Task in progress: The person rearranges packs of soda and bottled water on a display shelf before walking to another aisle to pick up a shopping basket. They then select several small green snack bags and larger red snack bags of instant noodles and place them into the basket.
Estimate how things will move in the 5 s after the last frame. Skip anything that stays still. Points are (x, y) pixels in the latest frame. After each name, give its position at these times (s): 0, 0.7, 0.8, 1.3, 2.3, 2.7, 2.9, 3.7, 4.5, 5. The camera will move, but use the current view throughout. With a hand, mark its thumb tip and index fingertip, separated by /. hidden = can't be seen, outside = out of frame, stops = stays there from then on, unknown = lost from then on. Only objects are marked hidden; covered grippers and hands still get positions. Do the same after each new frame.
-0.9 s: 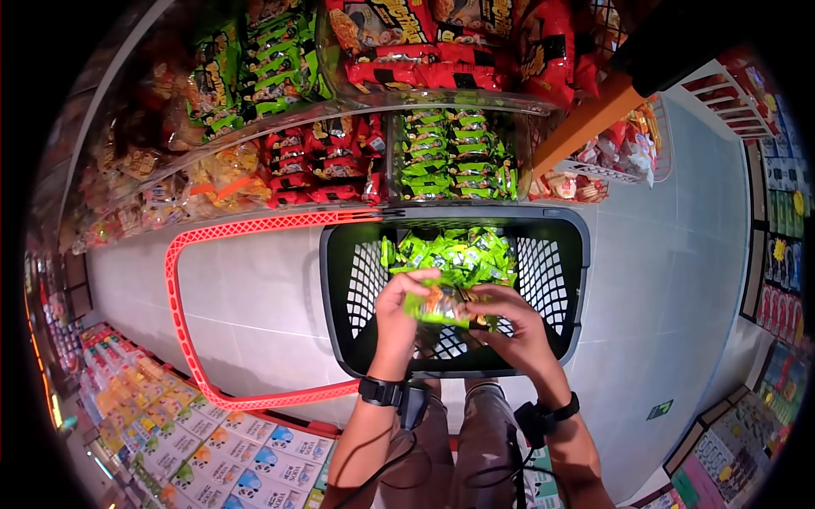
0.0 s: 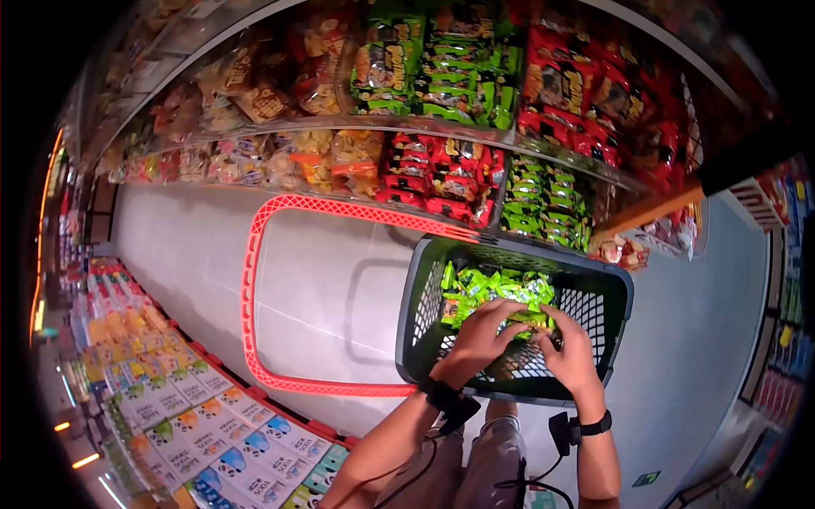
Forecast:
small green snack bags: (528, 321) (554, 202) (552, 204) (554, 195) (550, 217) (552, 215) stops
left hand: (525, 326)/(522, 302) (544, 217)/(548, 199) (543, 216)/(546, 197) (533, 204)/(539, 188) (536, 222)/(544, 207) (538, 228)/(544, 209) (539, 222)/(543, 206) (543, 210)/(551, 192) (551, 214)/(541, 206) (541, 209)/(541, 207)
right hand: (544, 334)/(546, 309) (580, 213)/(579, 191) (576, 215)/(574, 192) (570, 207)/(568, 187) (575, 229)/(570, 217) (559, 230)/(561, 206) (557, 220)/(557, 199) (569, 210)/(565, 202) (561, 219)/(557, 198) (556, 215)/(558, 206)

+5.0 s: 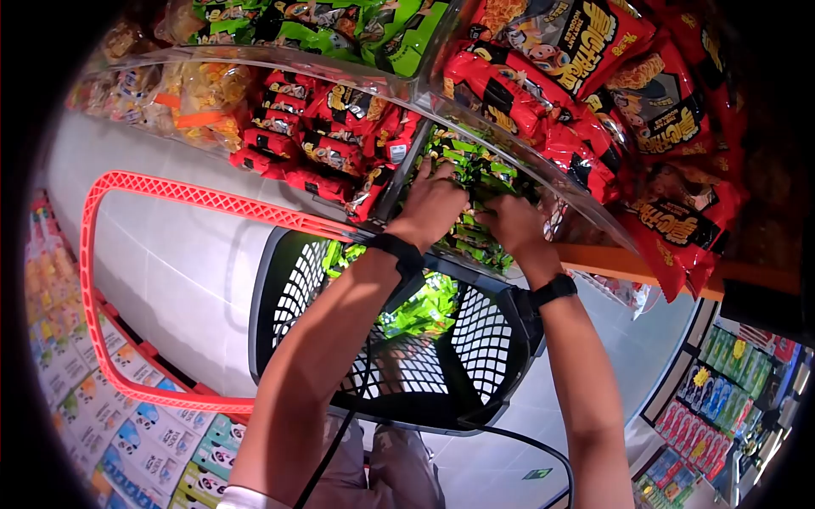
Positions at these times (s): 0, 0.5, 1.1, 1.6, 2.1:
small green snack bags: (474, 216) (478, 223) (469, 225) (453, 219) hidden
left hand: (459, 207)/(459, 203) (460, 203)/(463, 202) (459, 227)/(461, 197) (328, 225)/(324, 209) (313, 205)/(319, 184)
right hand: (478, 219)/(484, 207) (480, 215)/(489, 210) (471, 231)/(480, 210) (428, 328)/(430, 312) (348, 149)/(356, 114)

